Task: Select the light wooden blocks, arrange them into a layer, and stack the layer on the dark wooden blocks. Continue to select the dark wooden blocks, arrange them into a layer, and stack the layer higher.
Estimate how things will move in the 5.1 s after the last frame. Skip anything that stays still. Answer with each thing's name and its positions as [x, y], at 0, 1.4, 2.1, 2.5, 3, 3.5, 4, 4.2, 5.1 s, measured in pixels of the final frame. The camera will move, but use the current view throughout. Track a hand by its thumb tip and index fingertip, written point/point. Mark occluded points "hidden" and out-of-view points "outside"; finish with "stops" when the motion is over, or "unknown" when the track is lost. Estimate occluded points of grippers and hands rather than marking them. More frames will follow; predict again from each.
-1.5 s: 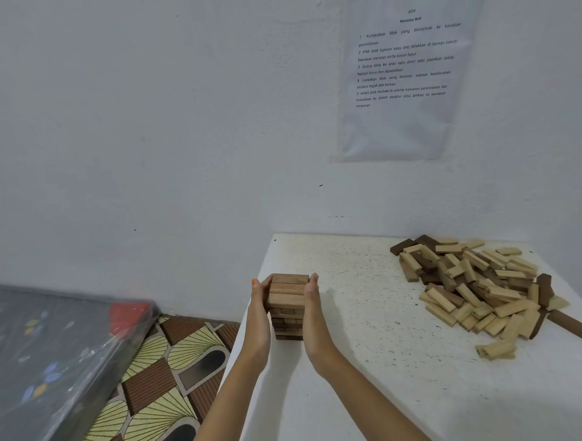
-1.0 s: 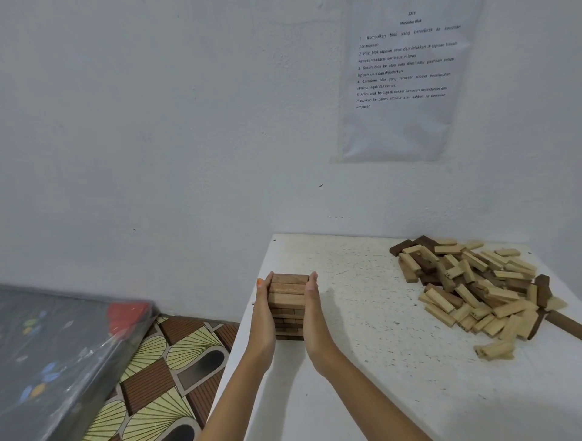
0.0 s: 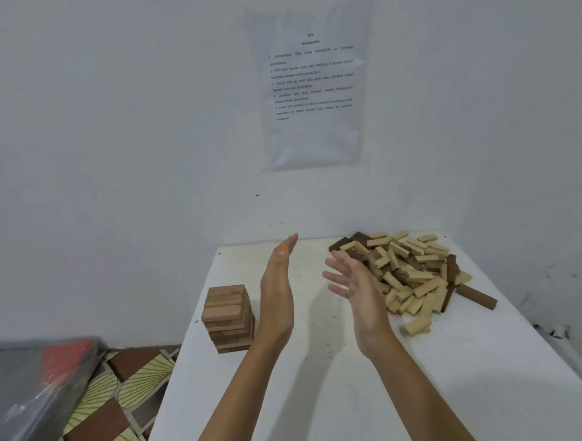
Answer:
light tan wooden block: hidden hidden hidden hidden [373, 253] [365, 267] [344, 336] [338, 357] [338, 363]
dark brown wooden block: hidden hidden hidden [403, 241] [405, 233] [405, 260] [362, 341] [353, 354] [354, 364]
reddish-brown wooden block: hidden [444, 261] [433, 257] [430, 256] [425, 255] [420, 253] [381, 333] [369, 342] [374, 362]
left hand: [283, 246]/[298, 231] [383, 257]/[380, 248] [374, 245]/[374, 238] [379, 237]/[373, 230] [373, 236]/[370, 228] [366, 247]/[365, 242] [341, 320]/[343, 308] [333, 345]/[335, 328] [353, 387]/[323, 317]
right hand: [349, 260]/[331, 251] [444, 264]/[454, 252] [430, 241]/[423, 237] [408, 256]/[401, 242] [407, 231]/[403, 227] [403, 236]/[395, 239] [364, 321]/[359, 318] [352, 334]/[348, 330] [367, 367]/[364, 321]

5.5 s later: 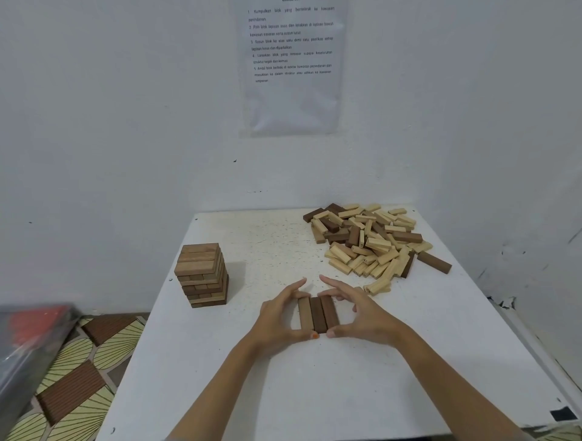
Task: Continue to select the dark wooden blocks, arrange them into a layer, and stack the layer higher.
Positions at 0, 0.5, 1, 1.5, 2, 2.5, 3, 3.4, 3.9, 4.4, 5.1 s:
light tan wooden block: [306, 314] [305, 315] [304, 316] [304, 316] [304, 316] [304, 317] [295, 314] [266, 279] [193, 253] [177, 252] [182, 254]
dark brown wooden block: [318, 315] [318, 315] [317, 316] [317, 316] [317, 316] [316, 317] [309, 313] [282, 278] [208, 252] [190, 250] [194, 253]
reddish-brown wooden block: [330, 313] [329, 314] [329, 314] [329, 315] [329, 314] [329, 316] [323, 313] [300, 279] [227, 253] [207, 252] [211, 255]
left hand: [322, 335]/[307, 278] [320, 334]/[304, 278] [320, 335]/[304, 279] [320, 334]/[305, 279] [320, 334]/[305, 278] [318, 338]/[306, 283] [306, 336]/[297, 275] [278, 304]/[271, 230] [205, 275]/[199, 211] [185, 269]/[183, 218] [190, 272]/[195, 229]
right hand: [323, 334]/[322, 276] [321, 335]/[322, 276] [319, 337]/[324, 273] [318, 338]/[324, 272] [318, 337]/[322, 275] [318, 338]/[321, 278] [313, 337]/[313, 274] [286, 306]/[290, 232] [210, 274]/[216, 211] [188, 268]/[196, 215] [193, 271]/[201, 222]

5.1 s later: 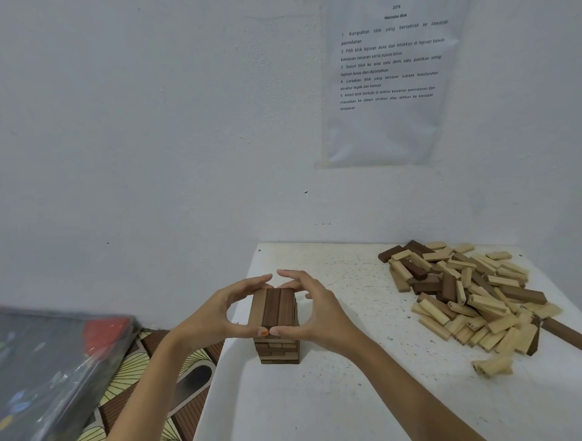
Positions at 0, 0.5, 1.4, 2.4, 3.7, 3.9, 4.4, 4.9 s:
left hand: [266, 331]/[271, 276] [267, 331]/[273, 277] [266, 331]/[272, 276] [244, 301]/[266, 288] [245, 310]/[271, 306] [243, 310]/[269, 307] [260, 262]/[271, 238] [430, 292]/[435, 280]
right hand: [270, 331]/[279, 271] [268, 332]/[276, 270] [269, 331]/[276, 270] [288, 299]/[283, 290] [298, 310]/[283, 309] [299, 310]/[279, 312] [361, 276]/[339, 264] [492, 307]/[480, 294]

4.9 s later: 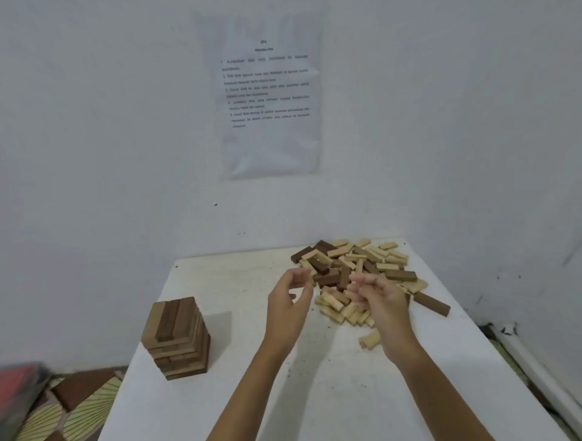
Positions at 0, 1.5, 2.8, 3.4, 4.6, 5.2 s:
dark chocolate wooden block: [318, 266] [319, 264] [293, 260] [304, 303] [302, 380] [316, 383]
dark brown wooden block: [325, 248] [325, 248] [326, 240] [331, 298] [319, 372] [316, 369]
medium brown wooden block: hidden [356, 249] hidden [348, 291] [333, 362] [314, 356]
left hand: [311, 283]/[314, 271] [332, 269]/[319, 246] [296, 247]/[295, 237] [307, 290]/[302, 280] [290, 371]/[299, 345] [306, 376]/[296, 350]
right hand: [361, 288]/[350, 279] [352, 265]/[353, 232] [324, 241]/[327, 236] [332, 279]/[330, 279] [337, 357]/[338, 342] [320, 393]/[314, 337]

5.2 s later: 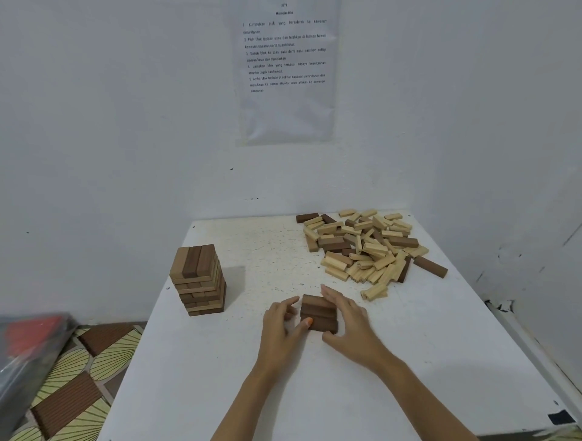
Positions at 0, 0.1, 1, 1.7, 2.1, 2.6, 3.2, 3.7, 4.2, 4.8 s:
left hand: [310, 317]/[302, 296] [311, 317]/[297, 292] [314, 327]/[297, 288] [315, 327]/[296, 288] [318, 328]/[318, 305] [317, 323]/[311, 312] [314, 325]/[296, 285] [317, 325]/[299, 290] [317, 325]/[299, 285] [318, 323]/[315, 304]
right hand: [322, 332]/[319, 285] [326, 325]/[323, 283] [332, 322]/[344, 302] [332, 320]/[341, 302] [333, 324]/[326, 303] [328, 323]/[327, 311] [330, 323]/[338, 284] [330, 330]/[343, 304] [330, 326]/[337, 286] [327, 325]/[325, 311]

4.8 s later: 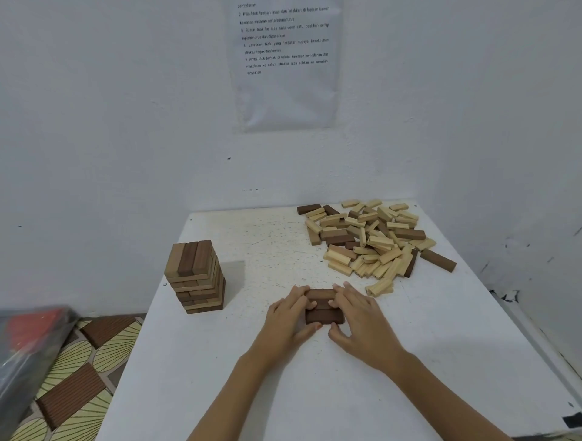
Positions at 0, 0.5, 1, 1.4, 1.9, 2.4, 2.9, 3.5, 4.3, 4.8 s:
dark chocolate wooden block: [325, 316] [324, 317] [323, 316] [323, 325] [262, 275] [185, 255] [176, 257] [181, 260] stops
dark brown wooden block: [323, 305] [323, 305] [322, 305] [321, 313] [261, 262] [187, 243] [179, 246] [182, 249] stops
medium brown wooden block: [322, 294] [322, 294] [322, 294] [319, 302] [259, 249] [188, 232] [180, 235] [182, 239] stops
left hand: [321, 321]/[318, 300] [321, 323]/[310, 292] [323, 323]/[309, 275] [322, 334]/[309, 284] [260, 287]/[233, 237] [181, 262]/[158, 226] [169, 264]/[151, 232] [169, 267]/[152, 238] [174, 265]/[165, 238] [173, 263]/[166, 238]
right hand: [331, 323]/[328, 307] [333, 323]/[331, 298] [330, 326]/[328, 285] [332, 334]/[336, 298] [276, 287]/[289, 255] [199, 265]/[213, 229] [187, 266]/[201, 232] [191, 271]/[202, 230] [197, 264]/[213, 231] [198, 264]/[213, 233]

